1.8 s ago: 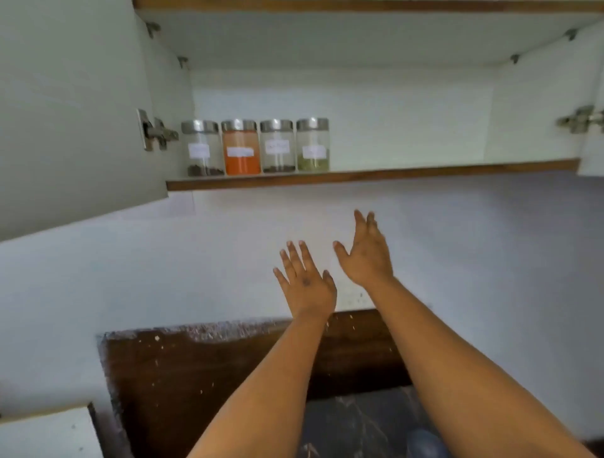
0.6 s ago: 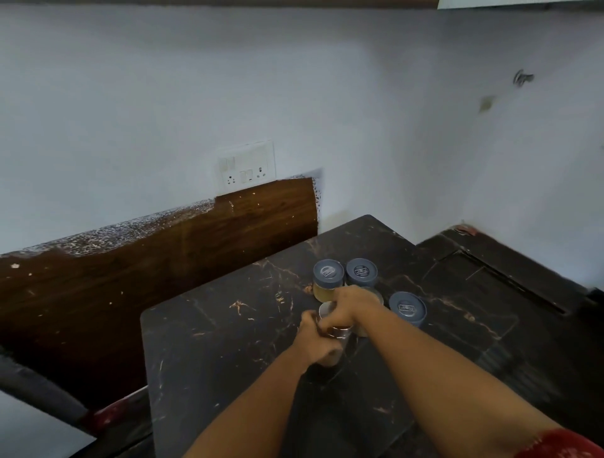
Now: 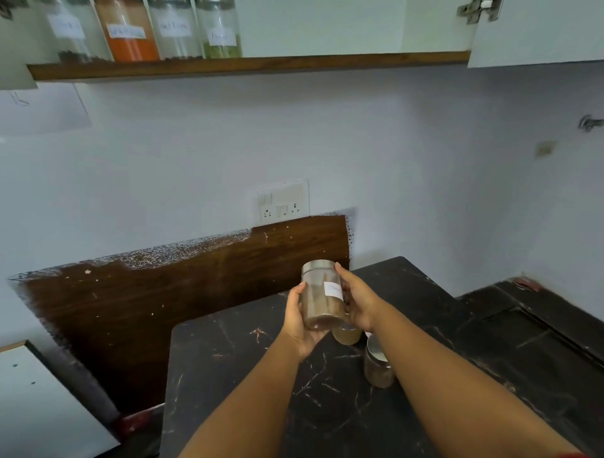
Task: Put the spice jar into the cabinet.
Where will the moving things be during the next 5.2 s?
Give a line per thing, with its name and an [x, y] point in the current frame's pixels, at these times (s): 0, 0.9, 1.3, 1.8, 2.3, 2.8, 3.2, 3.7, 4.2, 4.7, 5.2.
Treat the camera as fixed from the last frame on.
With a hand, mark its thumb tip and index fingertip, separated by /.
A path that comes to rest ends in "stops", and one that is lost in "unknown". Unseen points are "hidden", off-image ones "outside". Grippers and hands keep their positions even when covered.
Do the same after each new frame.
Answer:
steel-lid jar of cinnamon sticks: [323, 295] [326, 234] [308, 111] [280, 15] [265, 28] [261, 31] stops
left hand: [310, 285]/[327, 290] [306, 226]/[316, 235] [283, 111]/[303, 116] [235, 27]/[231, 51] [230, 49]/[220, 54] [229, 50]/[219, 56] [229, 48]/[218, 55] [236, 48]/[230, 64] [327, 268]/[298, 240] [385, 393]/[350, 358] [378, 383]/[345, 352]
right hand: [333, 266]/[323, 285] [319, 239]/[326, 232] [293, 125]/[320, 94] [263, 37]/[294, 6] [251, 48]/[281, 36] [242, 56]/[271, 47] [240, 56]/[273, 49] [273, 44]/[289, 56] [336, 244]/[340, 231] [411, 371]/[416, 351] [383, 367]/[394, 338]

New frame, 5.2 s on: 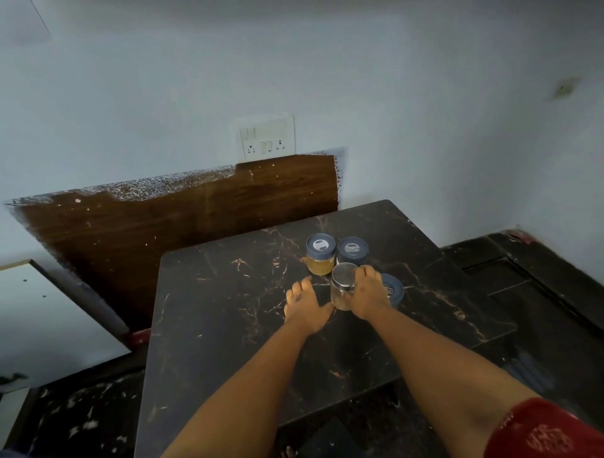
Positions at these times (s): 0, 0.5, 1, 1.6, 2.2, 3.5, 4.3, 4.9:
steel-lid jar of cinnamon bark: [343, 286] [340, 286] [311, 255] [330, 255] [332, 253] outside outside outside
left hand: [332, 301]/[307, 276] [316, 279]/[298, 256] [310, 243]/[304, 249] [330, 240]/[318, 255] [312, 245]/[316, 252] outside outside outside
right hand: [341, 290]/[356, 267] [329, 282]/[353, 259] [335, 222]/[323, 242] [331, 235]/[327, 246] [348, 237]/[341, 246] outside outside outside

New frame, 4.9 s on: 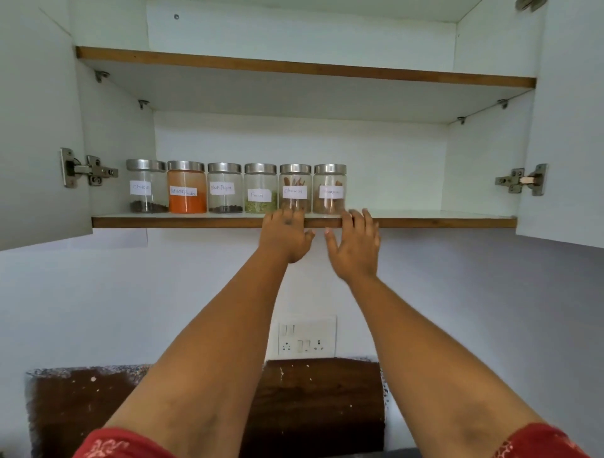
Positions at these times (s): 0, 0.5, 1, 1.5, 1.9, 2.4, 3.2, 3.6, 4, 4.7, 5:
grey-lid jar of yellowish powder: outside outside outside outside outside outside [346, 318] [382, 171] [369, 191] stops
left hand: [313, 227]/[299, 210] outside/[328, 454] outside outside outside outside [328, 291]/[328, 301] [366, 153]/[358, 158] [334, 206]/[327, 209] [340, 205]/[326, 205] [345, 327]/[335, 288]
right hand: [330, 227]/[341, 214] outside outside outside outside [375, 447]/outside [317, 346]/[359, 290] [359, 188]/[399, 146] [355, 210]/[380, 188] [366, 203]/[385, 200] [368, 335]/[376, 321]

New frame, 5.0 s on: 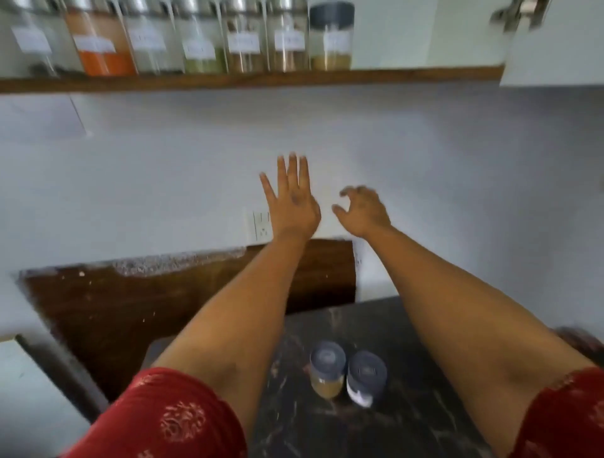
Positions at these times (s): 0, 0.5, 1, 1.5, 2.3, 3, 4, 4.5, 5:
grey-lid jar of dark whole spice: [365, 379] [358, 381] [366, 378] [330, 284] [329, 248] [394, 20] [376, 32] stops
grey-lid jar of tan coriander powder: [327, 369] [327, 369] [327, 369] [327, 369] [327, 369] [327, 369] [327, 369] [327, 369] [309, 359]
left hand: [310, 196]/[298, 157] [328, 377]/[309, 339] [335, 385]/[309, 349] [336, 310]/[313, 275] [343, 280]/[309, 233] [378, 66]/[354, 33] [337, 104]/[340, 58] [307, 323]/[295, 286] [302, 383]/[280, 342]
right hand: [333, 203]/[342, 191] [342, 392]/[360, 354] [366, 379]/[372, 370] [345, 276]/[352, 273] [302, 265]/[334, 239] [369, 42]/[411, 23] [380, 50]/[391, 47] [311, 336]/[329, 303] [295, 346]/[322, 327]

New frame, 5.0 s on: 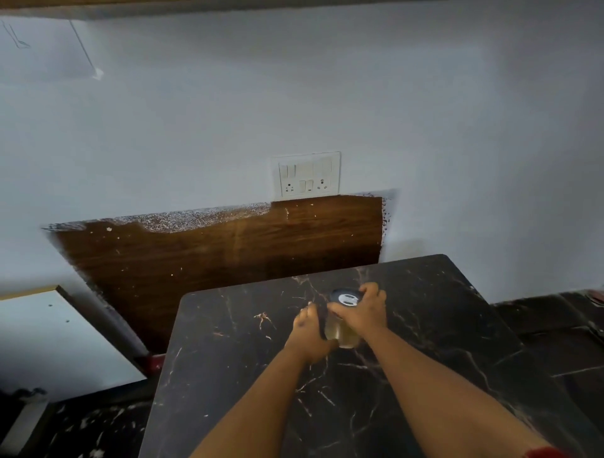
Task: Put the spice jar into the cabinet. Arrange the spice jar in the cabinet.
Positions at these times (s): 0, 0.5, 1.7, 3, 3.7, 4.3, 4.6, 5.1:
grey-lid jar of tan coriander powder: [344, 318] [322, 268] [303, 237] outside outside outside outside outside
left hand: [339, 341]/[314, 301] [341, 288]/[307, 255] [288, 236]/[288, 224] outside outside outside outside outside
right hand: [330, 305]/[358, 287] [311, 268]/[336, 259] [333, 217]/[309, 229] [442, 2]/outside outside outside outside outside

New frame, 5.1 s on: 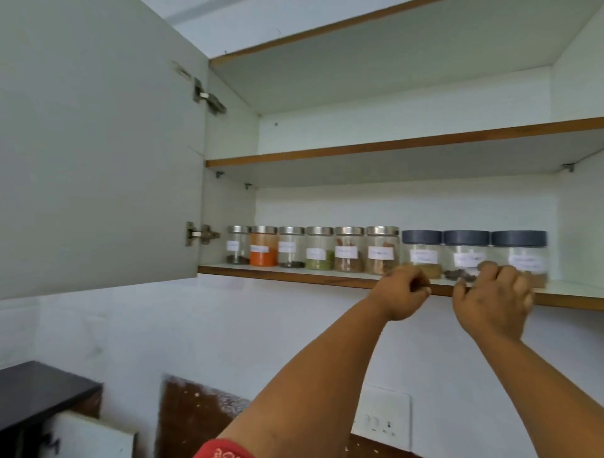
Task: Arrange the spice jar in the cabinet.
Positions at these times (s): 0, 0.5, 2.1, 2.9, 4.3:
steel-lid jar of cloves: [239, 246] [239, 246] hidden [252, 245] [251, 245]
steel-lid jar of orange chilli powder: [264, 246] [264, 246] hidden [279, 247] [271, 244]
left hand: [426, 289]/[424, 284] [263, 263]/[264, 263] unknown
right hand: [462, 287]/[486, 281] [288, 261]/[297, 254] unknown

